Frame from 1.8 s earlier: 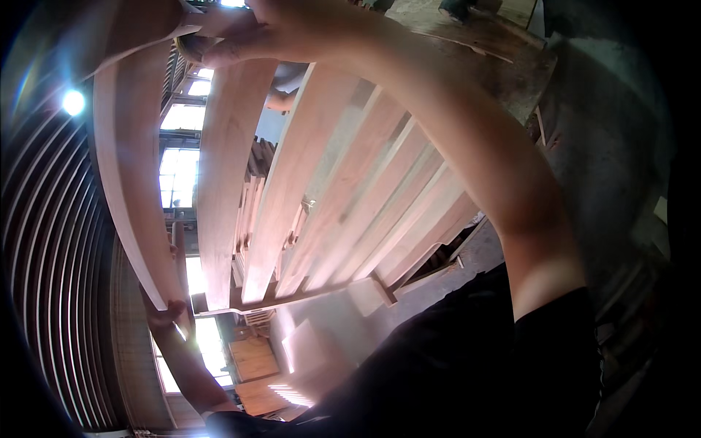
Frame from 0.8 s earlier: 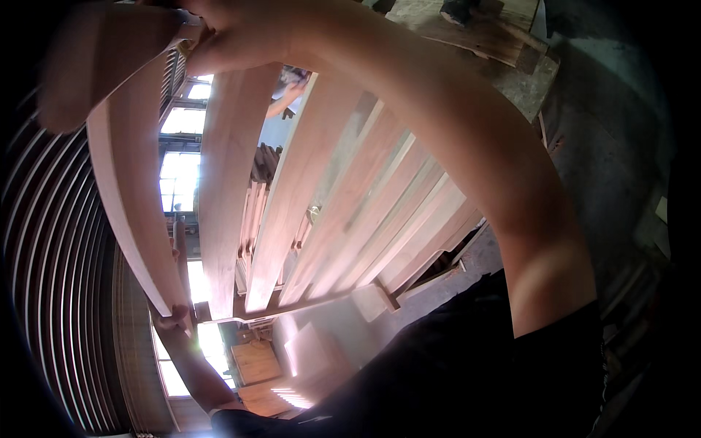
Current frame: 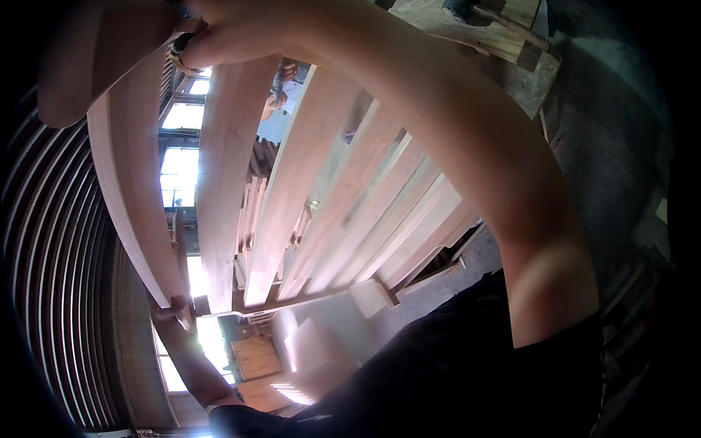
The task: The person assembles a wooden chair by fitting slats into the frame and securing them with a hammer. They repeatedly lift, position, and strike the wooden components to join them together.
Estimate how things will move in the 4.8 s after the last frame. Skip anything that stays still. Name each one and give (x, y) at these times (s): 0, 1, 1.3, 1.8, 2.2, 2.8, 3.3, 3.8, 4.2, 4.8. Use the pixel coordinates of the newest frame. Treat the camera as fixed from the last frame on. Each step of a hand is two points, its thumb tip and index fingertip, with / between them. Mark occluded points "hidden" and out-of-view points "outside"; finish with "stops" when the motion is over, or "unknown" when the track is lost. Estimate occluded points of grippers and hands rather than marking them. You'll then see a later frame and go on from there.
slatted wooden chair frame: (296, 184) (283, 141) (293, 124) (315, 105) (318, 122) (307, 122) (285, 98) (232, 94) (224, 148) (251, 202)
rubber mallet with wooden handle: (469, 12) (469, 12) (469, 12) (469, 12) (469, 12) (469, 12) (471, 5) (461, 18) outside outside
left hand: (185, 316)/(164, 275) (169, 193)/(113, 189) (160, 206)/(116, 204) (141, 200)/(126, 202) (145, 222)/(142, 217) (139, 230)/(122, 189) (161, 180)/(143, 149) (158, 184)/(139, 144) (154, 157)/(134, 121) (169, 152)/(145, 118)
right hand: (196, 75)/(150, 21) (190, 65)/(139, 27) (195, 85)/(144, 24) (223, 41)/(151, 17) (213, 43)/(155, 3) (197, 46)/(151, 16) (502, 25)/(500, 2) (473, 35)/(481, 36) outside outside

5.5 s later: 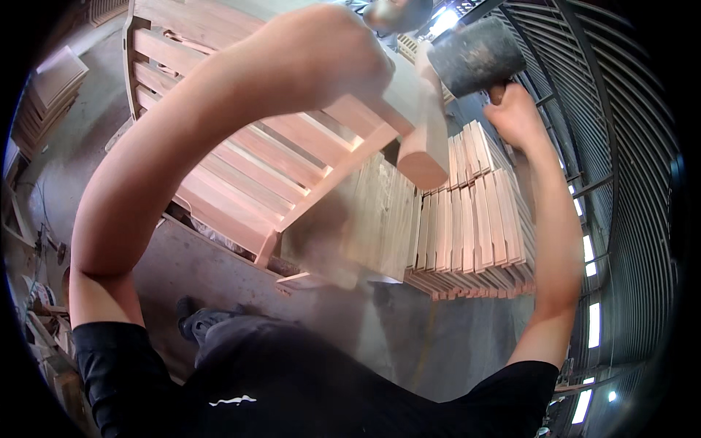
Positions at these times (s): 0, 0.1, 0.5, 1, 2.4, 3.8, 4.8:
slatted wooden chair frame: (279, 148) (280, 148) (281, 171) (280, 176) (143, 63) (145, 41) (177, 29)
rubber mallet with wooden handle: (480, 64) (490, 65) (600, 63) (552, 43) outside outside outside
left hand: (363, 69)/(383, 68) (365, 61)/(381, 62) (388, 80)/(365, 77) (381, 98)/(377, 76) outside outside outside
right hand: (491, 103)/(500, 103) (510, 106)/(516, 102) (585, 74)/(587, 86) (548, 83)/(554, 88) outside outside outside

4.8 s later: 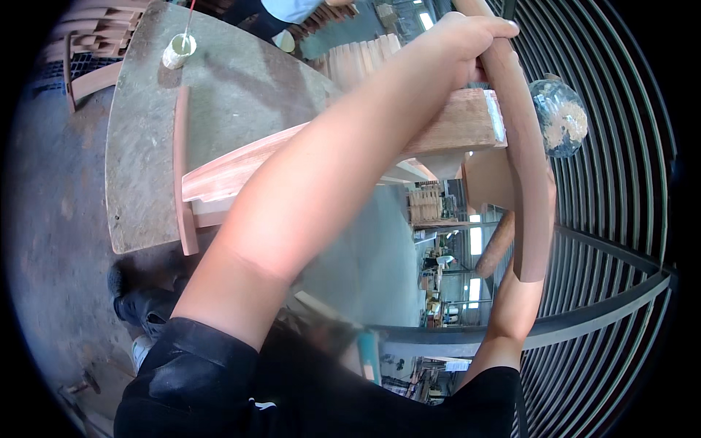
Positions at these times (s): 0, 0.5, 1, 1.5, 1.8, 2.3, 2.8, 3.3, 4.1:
slatted wooden chair frame: (411, 148) (402, 153) (388, 156) (387, 150) (387, 150) (384, 153) (375, 145) stops
rubber mallet with wooden handle: (556, 126) (568, 142) (566, 149) (652, 195) (562, 146) (650, 210) (601, 152) (561, 147) (564, 167)
left hand: (516, 33)/(506, 39) (513, 40)/(504, 47) (512, 45)/(501, 53) (515, 46)/(503, 54) (513, 46)/(501, 52) (513, 49)/(501, 56) (511, 46)/(498, 51) (513, 52)/(499, 53) (518, 58)/(502, 59)
right hand: (528, 160)/(510, 144) (532, 171)/(536, 158) (544, 178)/(544, 172) (630, 188)/(627, 195) (535, 179)/(534, 171) (640, 193)/(638, 195) (576, 174)/(578, 175) (538, 174)/(537, 166) (542, 192)/(546, 180)

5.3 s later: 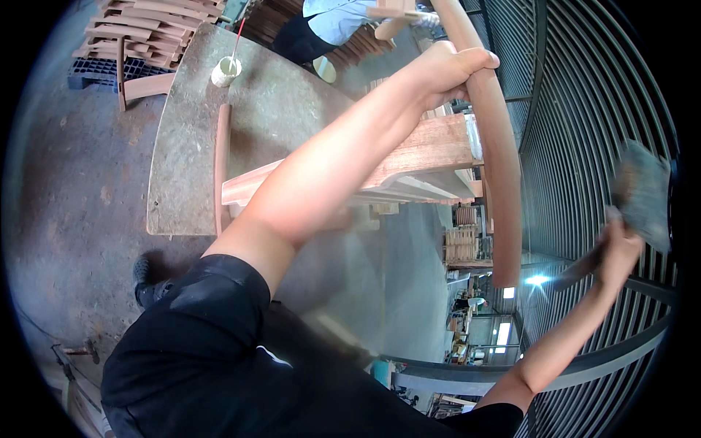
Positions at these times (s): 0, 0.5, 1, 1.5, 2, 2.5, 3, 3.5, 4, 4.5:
slatted wooden chair frame: (394, 170) (394, 165) (393, 172) (384, 168) (343, 170) (396, 183) (396, 183) (396, 183) (396, 183) (355, 152)
rubber mallet with wooden handle: (637, 206) (563, 160) (641, 260) (562, 160) (463, 288) (370, 298) (407, 218) (392, 188) (408, 190) (408, 190)
left hand: (493, 62)/(487, 66) (492, 56)/(486, 63) (496, 64)/(490, 70) (486, 64)/(483, 67) (401, 1)/(404, 13) (217, 188)/(212, 194) (413, 221)/(406, 225) (471, 251)/(488, 239) (465, 217)/(479, 211) (407, 195)/(418, 178)
right hand: (612, 211)/(612, 216) (540, 193)/(542, 179) (661, 237)/(658, 233) (543, 193)/(544, 200) (439, 289)/(441, 291) (328, 296)/(329, 301) (378, 223)/(379, 227) (372, 194)/(373, 192) (323, 213)/(312, 215) (297, 192)/(282, 179)

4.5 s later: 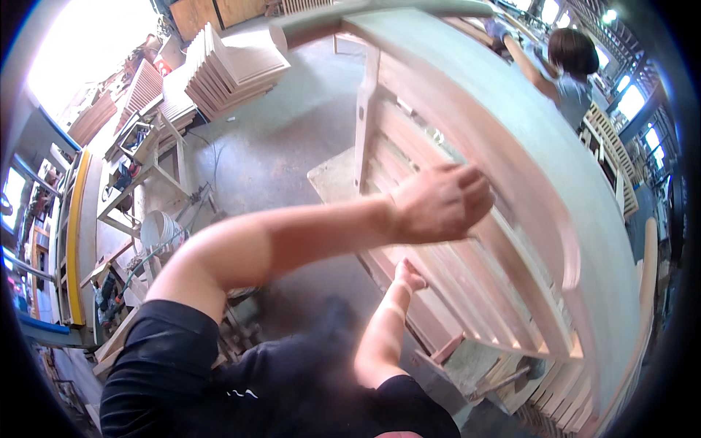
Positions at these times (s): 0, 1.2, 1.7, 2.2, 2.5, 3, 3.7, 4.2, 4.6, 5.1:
slatted wooden chair frame: (482, 230) (66, 378) hidden hidden hidden hidden outside outside outside outside
right hand: (432, 282)/(431, 261) (73, 273)/(68, 260) (73, 365)/(74, 369) (82, 381)/(87, 381) (85, 371)/(89, 372) (87, 377)/(91, 375) (107, 382)/(109, 382) (104, 382)/(101, 377) (106, 380)/(105, 378) (104, 369)/(105, 369)

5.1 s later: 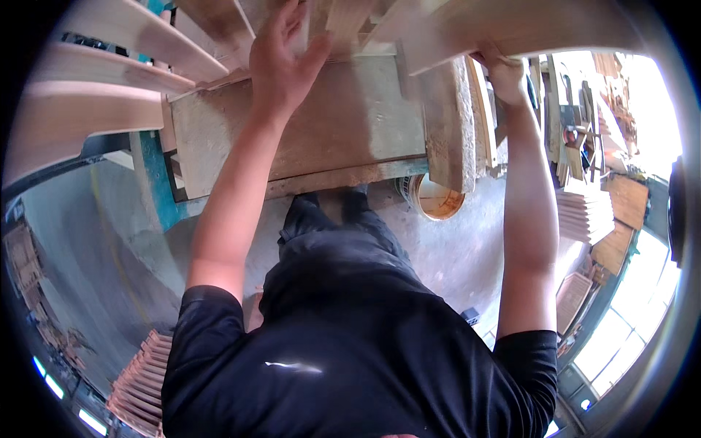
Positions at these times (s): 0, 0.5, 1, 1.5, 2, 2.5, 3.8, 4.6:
slatted wooden chair frame: (235, 38) (318, 33) (308, 32) (305, 29) (303, 31) (301, 28) (296, 32) (223, 46)
left hand: (329, 33)/(302, 7) (313, 10)/outside outside outside outside outside outside outside
right hand: (481, 39)/(476, 33) (469, 32)/(471, 17) (468, 34)/(471, 19) (468, 38)/(471, 25) (469, 38)/(472, 25) (466, 35)/(465, 22) (461, 32)/(460, 20) (466, 38)/(464, 29)

